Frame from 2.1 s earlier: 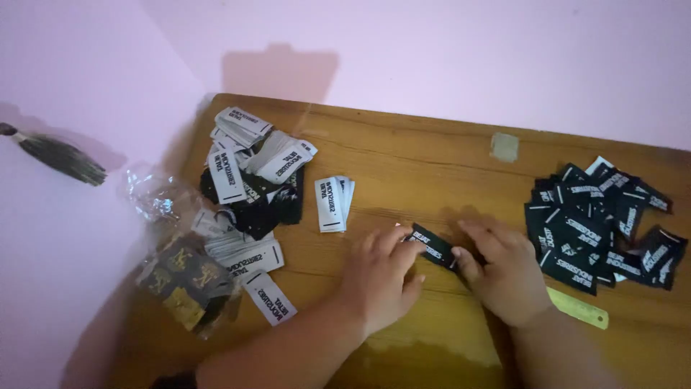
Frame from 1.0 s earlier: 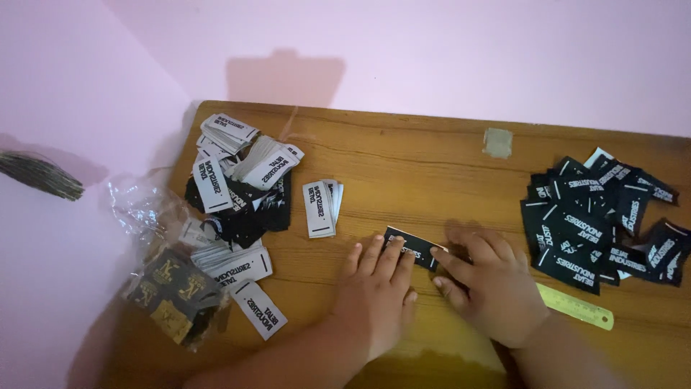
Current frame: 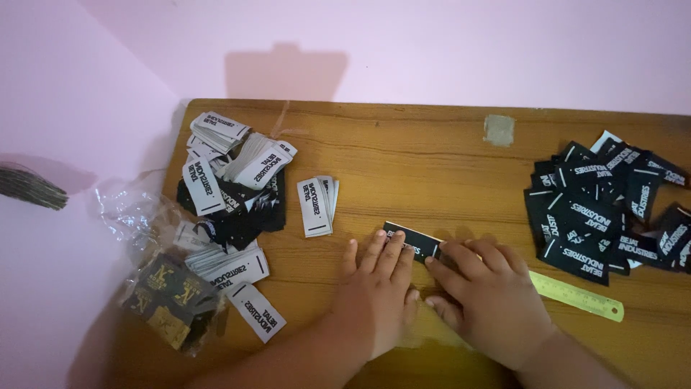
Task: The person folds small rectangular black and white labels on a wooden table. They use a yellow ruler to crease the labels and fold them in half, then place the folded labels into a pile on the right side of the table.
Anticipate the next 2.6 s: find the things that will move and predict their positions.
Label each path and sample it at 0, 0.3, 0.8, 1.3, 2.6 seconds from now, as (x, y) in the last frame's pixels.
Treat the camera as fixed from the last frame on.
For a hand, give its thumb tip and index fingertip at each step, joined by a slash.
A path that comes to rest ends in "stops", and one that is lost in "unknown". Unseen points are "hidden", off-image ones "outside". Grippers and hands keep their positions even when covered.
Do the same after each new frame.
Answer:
right hand: (430, 299)/(432, 265) (431, 298)/(434, 266) (435, 292)/(438, 265) (436, 292)/(444, 255) (448, 288)/(453, 245)

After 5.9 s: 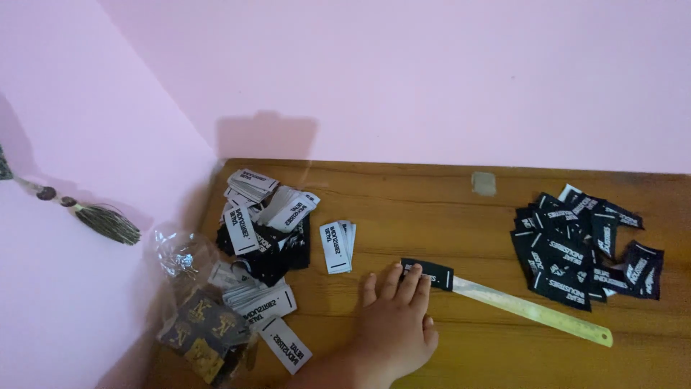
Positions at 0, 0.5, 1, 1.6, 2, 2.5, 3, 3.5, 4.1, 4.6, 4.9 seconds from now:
black fabric label with white lettering: (426, 274) (426, 276) (426, 279) (423, 278) (425, 278) (424, 278) (424, 279) (429, 291) (419, 295) (419, 300) (428, 302)
yellow metal ruler: (504, 303) (504, 303) (504, 303) (504, 303) (504, 303) (504, 303) (504, 303) (501, 307) (507, 312) (509, 312) (517, 309)
left hand: (430, 322)/(424, 279) (427, 325)/(424, 281) (429, 319)/(423, 282) (427, 320)/(423, 283) (430, 319)/(423, 284) (430, 319)/(423, 282) (430, 320)/(423, 284) (440, 338)/(438, 306) (439, 337)/(425, 288) (437, 336)/(423, 286) (440, 338)/(428, 293)

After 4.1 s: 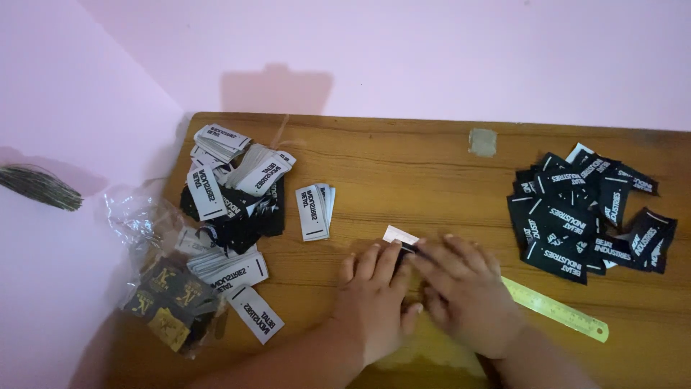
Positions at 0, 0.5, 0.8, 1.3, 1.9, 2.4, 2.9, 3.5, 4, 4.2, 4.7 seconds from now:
right hand: (430, 289)/(415, 255) (423, 292)/(419, 257) (425, 290)/(426, 257) (416, 298)/(421, 255) (413, 301)/(420, 254) (414, 301)/(420, 255) (413, 300)/(420, 254) (414, 298)/(421, 253) (417, 299)/(421, 254) (416, 299)/(421, 254) (414, 306)/(415, 261)

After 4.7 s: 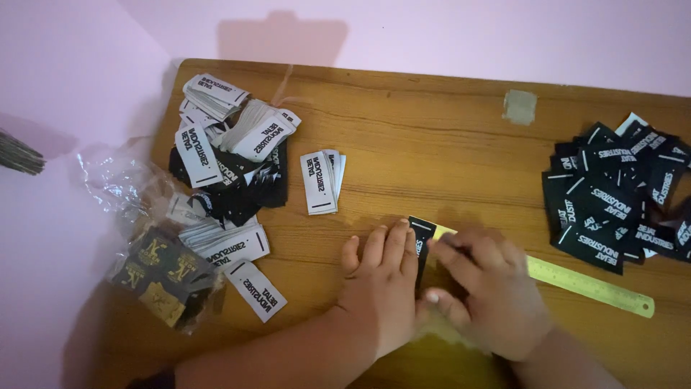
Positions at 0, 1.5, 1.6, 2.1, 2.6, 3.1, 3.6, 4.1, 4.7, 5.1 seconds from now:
black fabric label with white lettering: (418, 252) (438, 244) (438, 244) (434, 241) (437, 245) (437, 241) (436, 240) (436, 240) (437, 241) (436, 260)
left hand: (428, 297)/(410, 234) (434, 297)/(425, 245) (437, 301)/(435, 246) (442, 312)/(432, 249) (443, 314)/(433, 247) (443, 309)/(432, 244) (442, 310)/(432, 244) (441, 310)/(430, 245) (441, 308)/(434, 245) (443, 302)/(425, 275)
right hand: (430, 294)/(432, 244) (454, 262)/(455, 244) (454, 263)/(454, 243) (454, 259)/(460, 235) (469, 254)/(462, 234) (461, 256)/(462, 229) (458, 257)/(460, 240) (463, 261)/(466, 239) (464, 260)/(466, 229) (464, 262)/(459, 259)

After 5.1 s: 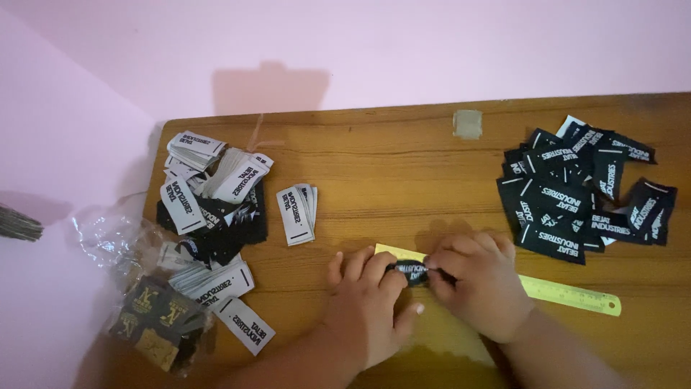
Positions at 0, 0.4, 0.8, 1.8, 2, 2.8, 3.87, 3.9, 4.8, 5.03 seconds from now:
black fabric label with white lettering: (407, 272) (414, 288) (425, 298) (421, 297) (425, 296) (411, 329) (420, 304) (419, 300) (424, 299) (422, 292)
left hand: (417, 310)/(398, 288) (404, 289)/(409, 277) (422, 300)/(416, 292) (410, 286)/(402, 294) (408, 282)/(402, 288) (419, 302)/(417, 292) (407, 289)/(407, 293) (406, 287)/(405, 291) (401, 279)/(398, 287) (392, 272)/(394, 276)
right hand: (434, 271)/(428, 269) (441, 276)/(440, 276) (427, 298)/(417, 275) (438, 284)/(446, 292) (443, 284)/(447, 292) (409, 315)/(435, 320) (430, 293)/(425, 293) (429, 297)/(425, 297) (430, 288)/(432, 298) (438, 285)/(437, 294)

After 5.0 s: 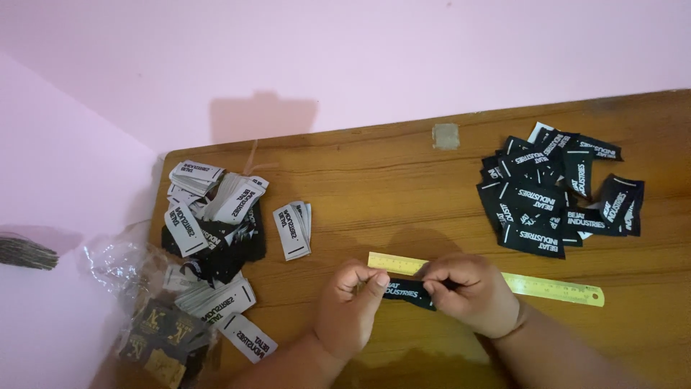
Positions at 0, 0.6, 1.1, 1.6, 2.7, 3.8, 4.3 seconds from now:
black fabric label with white lettering: (408, 292) (404, 287) (412, 267) (414, 268) (417, 273) (528, 222) (528, 222)
fabric label with white back and black front: (247, 340) (247, 340) (247, 340) (247, 340) (247, 340) (235, 353) (237, 329)
left hand: (382, 276)/(385, 281) (378, 272)/(382, 276) (383, 278)/(384, 273) (385, 277)/(383, 279) (393, 285)/(395, 293) (406, 332)/(414, 308) (404, 330)/(407, 322)
right hand: (423, 284)/(423, 293) (415, 300)/(416, 291) (434, 264)/(437, 276) (436, 263)/(433, 266) (435, 261)/(429, 261) (254, 362)/(258, 359) (244, 337)/(245, 326)

